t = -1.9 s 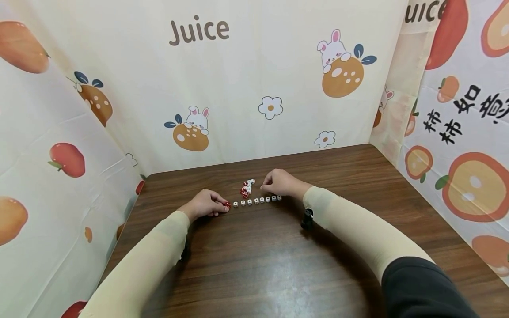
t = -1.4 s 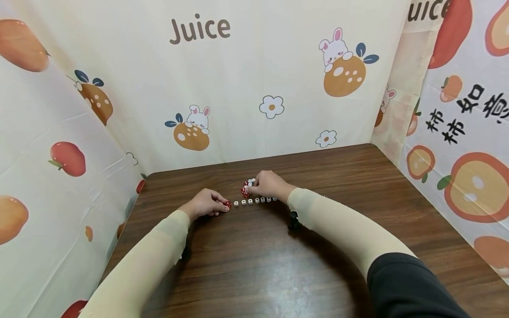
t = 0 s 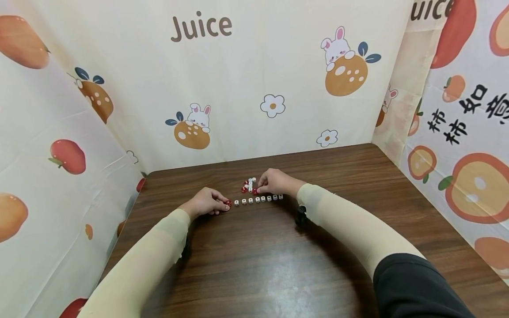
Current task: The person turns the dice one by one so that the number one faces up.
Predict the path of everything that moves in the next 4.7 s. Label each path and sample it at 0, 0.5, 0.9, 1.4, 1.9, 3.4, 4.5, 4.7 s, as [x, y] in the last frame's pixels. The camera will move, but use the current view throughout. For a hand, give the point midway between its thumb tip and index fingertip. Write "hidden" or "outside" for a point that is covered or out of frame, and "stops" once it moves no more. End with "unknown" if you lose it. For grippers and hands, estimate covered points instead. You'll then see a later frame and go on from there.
red die: [254, 192] [257, 189] [256, 187] [243, 189] [236, 192] stops
right hand: [258, 192] [256, 194] [256, 192] [244, 194] [237, 198] [238, 189] [259, 189] [260, 190]

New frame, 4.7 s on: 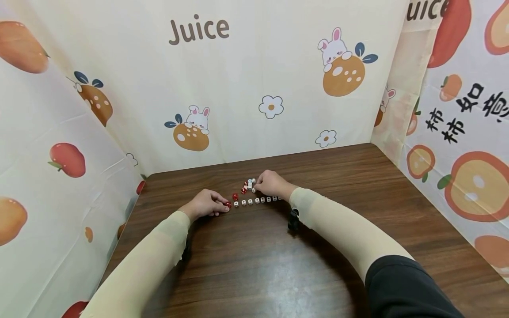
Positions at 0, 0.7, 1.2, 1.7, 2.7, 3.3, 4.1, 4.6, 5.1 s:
white die: [254, 190] [252, 190] [253, 189] [253, 189] [254, 189] [246, 192] [242, 194] stops
right hand: [259, 191] [255, 191] [261, 189] [253, 193] [254, 194] [246, 197] [243, 199] [243, 199] [248, 185]

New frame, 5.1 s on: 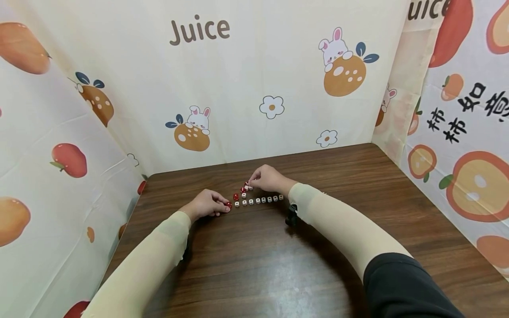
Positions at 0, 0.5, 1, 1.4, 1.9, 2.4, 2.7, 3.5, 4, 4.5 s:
right hand: [249, 185] [257, 179] [255, 180] [257, 182] [256, 181] [257, 182] [263, 180] [257, 181] [263, 182] [261, 180]

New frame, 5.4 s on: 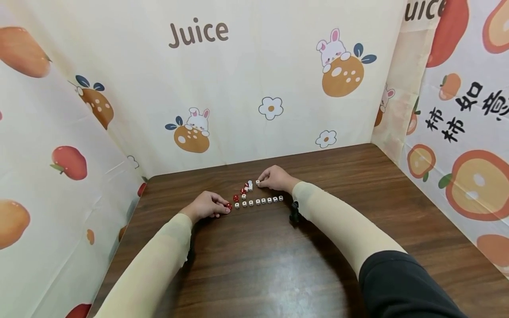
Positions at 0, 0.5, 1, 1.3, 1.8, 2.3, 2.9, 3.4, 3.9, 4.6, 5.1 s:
white die: [258, 182] [257, 185] [251, 191] [250, 194] stops
right hand: [258, 185] [257, 188] [252, 196] [251, 198] [251, 199] [252, 194] stops

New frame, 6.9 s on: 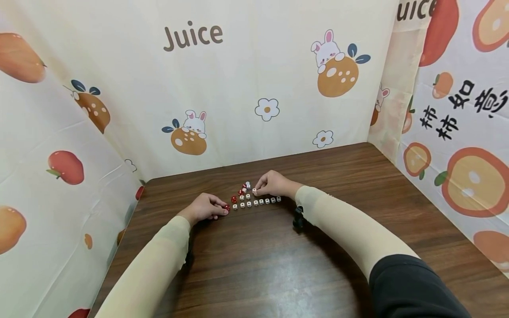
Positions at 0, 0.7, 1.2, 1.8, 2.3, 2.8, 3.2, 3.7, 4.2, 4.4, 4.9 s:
right hand: [255, 195] [255, 199] [254, 198] [249, 187] [250, 187] [249, 188] stops

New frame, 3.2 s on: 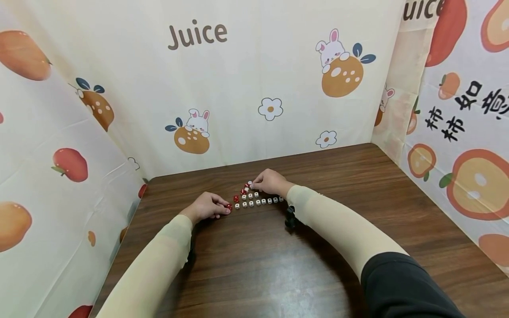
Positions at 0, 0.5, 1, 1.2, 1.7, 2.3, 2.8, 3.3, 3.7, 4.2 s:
white die: [251, 186] [253, 187] [253, 188] [253, 188] [255, 188] [259, 185] [262, 189] stops
right hand: [251, 188] [252, 189] [251, 190] [252, 191] [254, 190] [258, 188] [262, 193] stops

